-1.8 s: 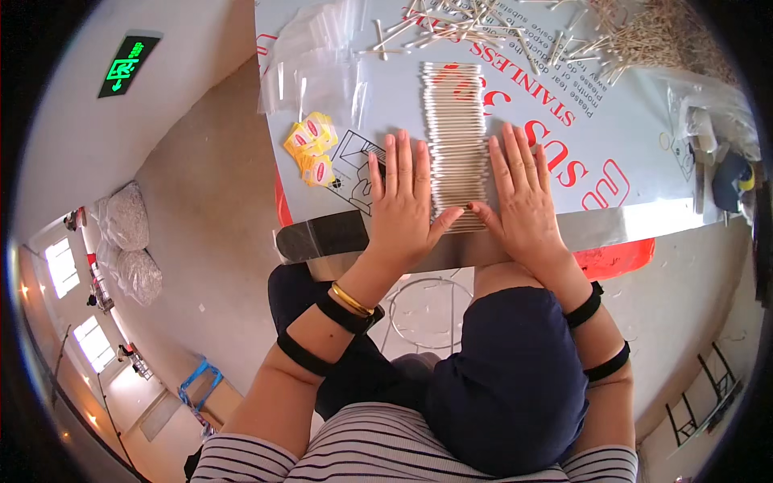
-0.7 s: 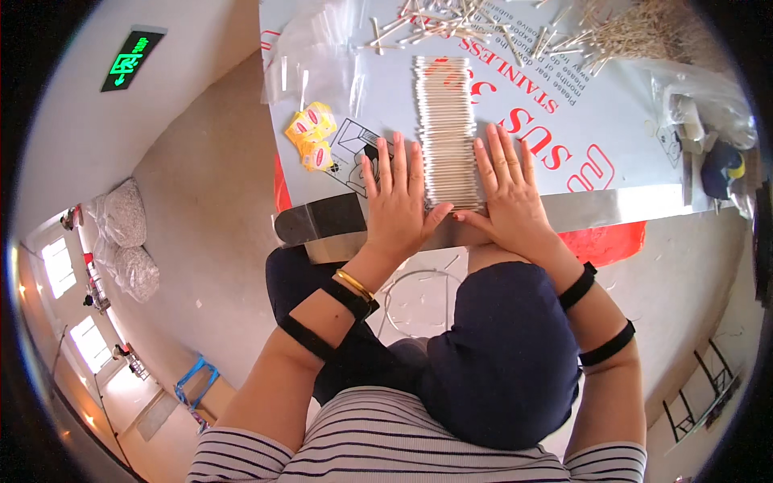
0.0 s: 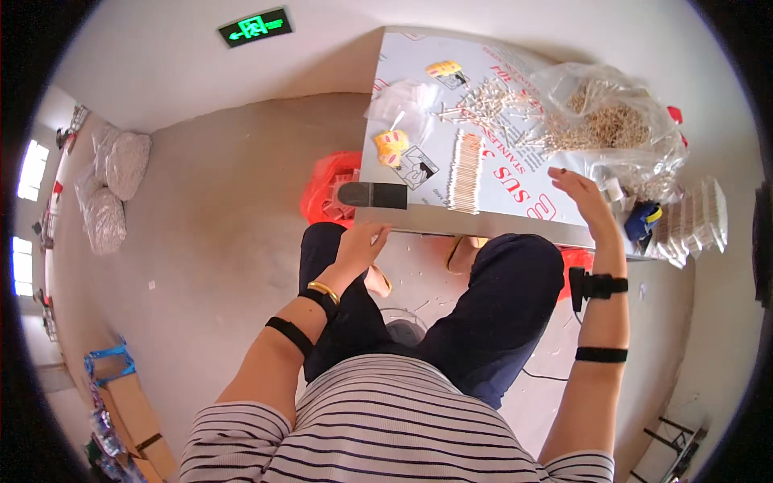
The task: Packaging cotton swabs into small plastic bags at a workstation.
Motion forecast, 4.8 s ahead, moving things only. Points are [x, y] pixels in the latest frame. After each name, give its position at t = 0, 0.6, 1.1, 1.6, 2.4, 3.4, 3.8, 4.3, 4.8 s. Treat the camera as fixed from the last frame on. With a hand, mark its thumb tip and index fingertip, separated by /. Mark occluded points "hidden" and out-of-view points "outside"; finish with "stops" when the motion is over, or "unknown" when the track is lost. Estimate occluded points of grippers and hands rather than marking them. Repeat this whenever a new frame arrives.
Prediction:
left hand: [386, 231]/[388, 226] [343, 257]/[349, 253] [354, 260]/[360, 255] [425, 252]/[425, 235] [446, 237]/[459, 205] [450, 234]/[457, 206] [450, 230]/[454, 203] stops
right hand: [563, 173]/[553, 172] [425, 307]/[431, 287] [445, 297]/[451, 282] [479, 249]/[478, 244] [517, 138]/[512, 138] [487, 136]/[485, 133] [487, 139]/[484, 135] stops

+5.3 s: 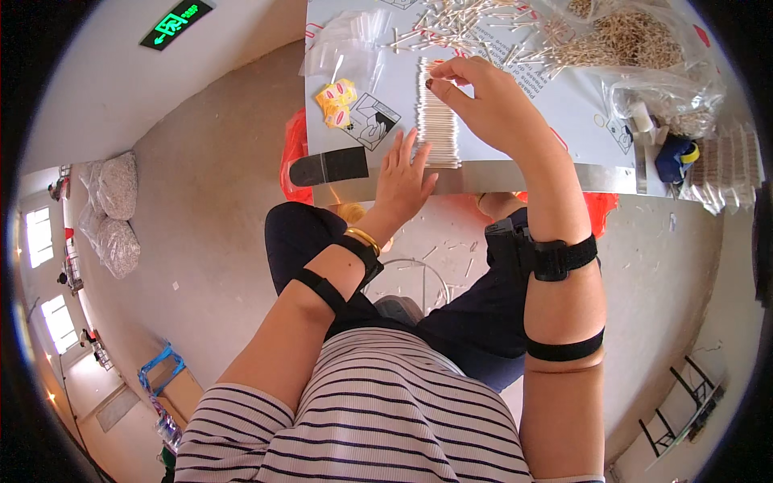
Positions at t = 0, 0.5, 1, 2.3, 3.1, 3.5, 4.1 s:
right hand: [434, 82]/[441, 74] [434, 83]/[441, 75] [436, 85]/[439, 76] [461, 152]/[449, 138] [462, 169]/[465, 142] [438, 178]/[456, 142] [436, 177]/[456, 142]

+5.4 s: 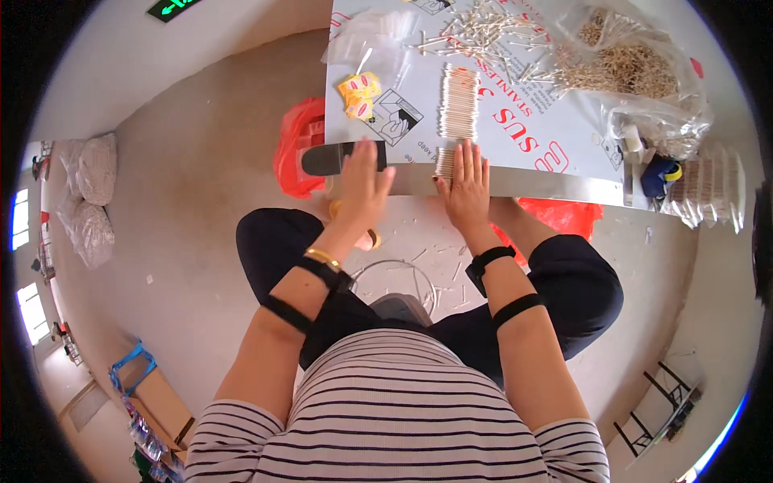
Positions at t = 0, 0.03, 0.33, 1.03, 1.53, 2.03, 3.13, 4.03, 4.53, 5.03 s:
small batch of cotton swabs: [449, 163] [449, 162] [405, 159] [381, 142] [381, 143] [382, 144] [379, 142] [362, 147] [349, 156] [322, 159]
yellow paper label: hidden hidden hidden [353, 98] [352, 105] [370, 139] [378, 140] [359, 146] [346, 155] [320, 158]
left hand: [393, 173]/[372, 142] [381, 175]/[361, 146] [349, 191]/[343, 167] [362, 110]/[346, 108] [348, 104]/[344, 106] [368, 138]/[360, 141] [326, 177]/[337, 143] [338, 177]/[340, 142] [338, 178]/[341, 142] [328, 170]/[319, 128]
right hand: [436, 176]/[461, 144] [436, 176]/[461, 144] [393, 177]/[418, 139] [372, 162]/[395, 124] [372, 163]/[395, 125] [370, 162]/[394, 124] [372, 161]/[390, 123] [355, 167]/[372, 127] [343, 180]/[357, 136] [318, 180]/[338, 139]

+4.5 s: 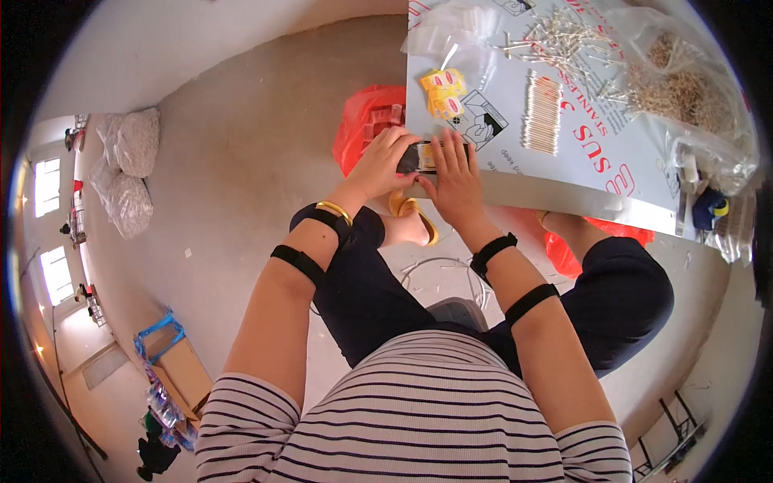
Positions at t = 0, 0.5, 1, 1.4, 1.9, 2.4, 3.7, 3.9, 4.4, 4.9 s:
small batch of cotton swabs: [431, 156] [403, 156] stops
yellow paper label: [429, 155] [402, 155] stops
left hand: [412, 175]/[419, 138] [402, 165]/[396, 121] [380, 142]/[395, 150] [388, 141]/[394, 150] [387, 141]/[399, 153] [367, 139]/[385, 144] [516, 167]/[520, 141] stops
right hand: [418, 178]/[437, 135] [392, 176]/[417, 135] [406, 169]/[430, 133] [418, 176]/[441, 136] [407, 179]/[435, 137] [449, 193]/[465, 153] [525, 163]/[535, 138] [525, 163]/[533, 139] [528, 157]/[534, 134] [528, 150]/[535, 128]

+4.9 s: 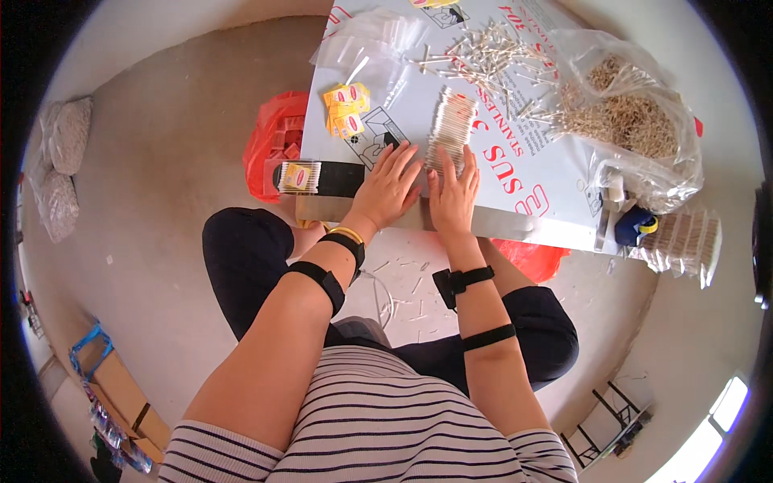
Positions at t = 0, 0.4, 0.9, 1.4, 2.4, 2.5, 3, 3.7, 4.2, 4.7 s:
small batch of cotton swabs: hidden hidden [440, 159] [435, 168] [440, 173] [438, 174] [433, 173] [380, 178] [334, 180] [317, 178]
small clear plastic bag: [292, 176] [292, 176] [292, 176] [292, 176] [292, 176] [292, 176] [292, 176] [292, 176] [302, 174] [308, 173]
left hand: [418, 187]/[419, 161] [418, 188]/[420, 162] [416, 189]/[422, 162] [418, 188]/[425, 157] [425, 192]/[421, 149] [423, 192]/[419, 148] [434, 201]/[417, 152] [283, 158]/[263, 140] [289, 150]/[292, 160] [291, 150]/[294, 166]
right hand: [432, 170]/[443, 148] [437, 166]/[443, 146] [448, 158]/[449, 144] [446, 168]/[445, 153] [452, 184]/[464, 156] [446, 186]/[459, 156] [426, 186]/[447, 155] [369, 193]/[398, 155] [323, 197]/[353, 156] [302, 193]/[333, 155]

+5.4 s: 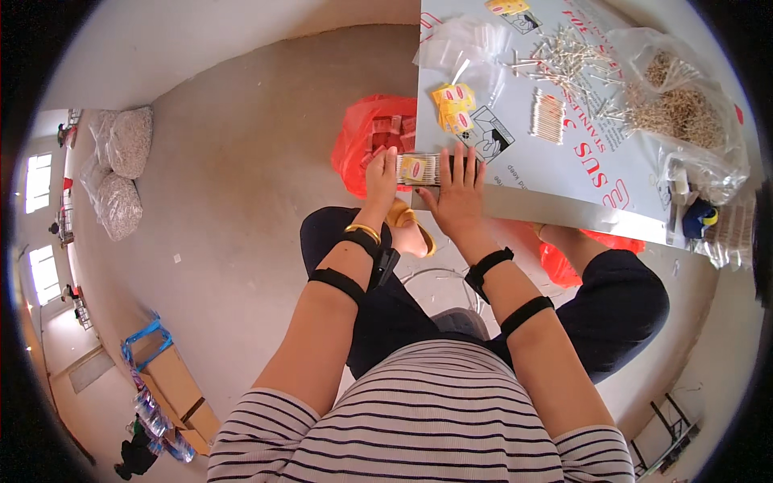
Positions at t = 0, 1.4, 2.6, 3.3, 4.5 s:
left hand: [390, 147]/[395, 159] [522, 151]/[529, 126] stops

